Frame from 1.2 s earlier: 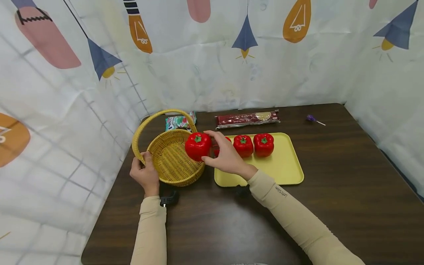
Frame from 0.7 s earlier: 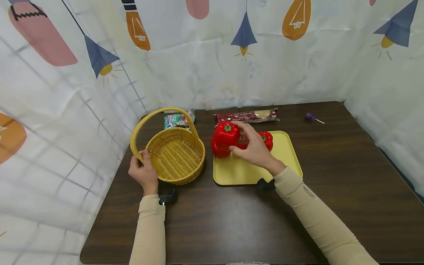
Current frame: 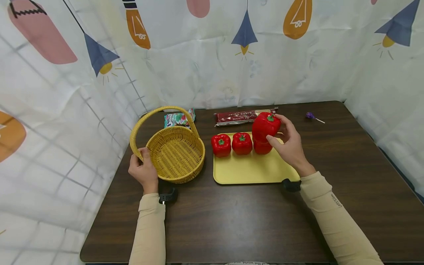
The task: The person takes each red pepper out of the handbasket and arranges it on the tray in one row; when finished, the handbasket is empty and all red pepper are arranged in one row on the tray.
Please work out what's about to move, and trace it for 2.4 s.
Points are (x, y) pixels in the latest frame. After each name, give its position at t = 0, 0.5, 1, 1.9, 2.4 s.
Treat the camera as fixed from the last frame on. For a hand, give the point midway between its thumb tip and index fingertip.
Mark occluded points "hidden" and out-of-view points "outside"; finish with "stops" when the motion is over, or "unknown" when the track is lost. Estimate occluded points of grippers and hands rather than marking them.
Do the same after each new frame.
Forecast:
red bell pepper: (266, 127) (288, 127) (292, 133) (287, 140) (287, 140)
right hand: (266, 126) (290, 127) (293, 133) (288, 139) (285, 138)

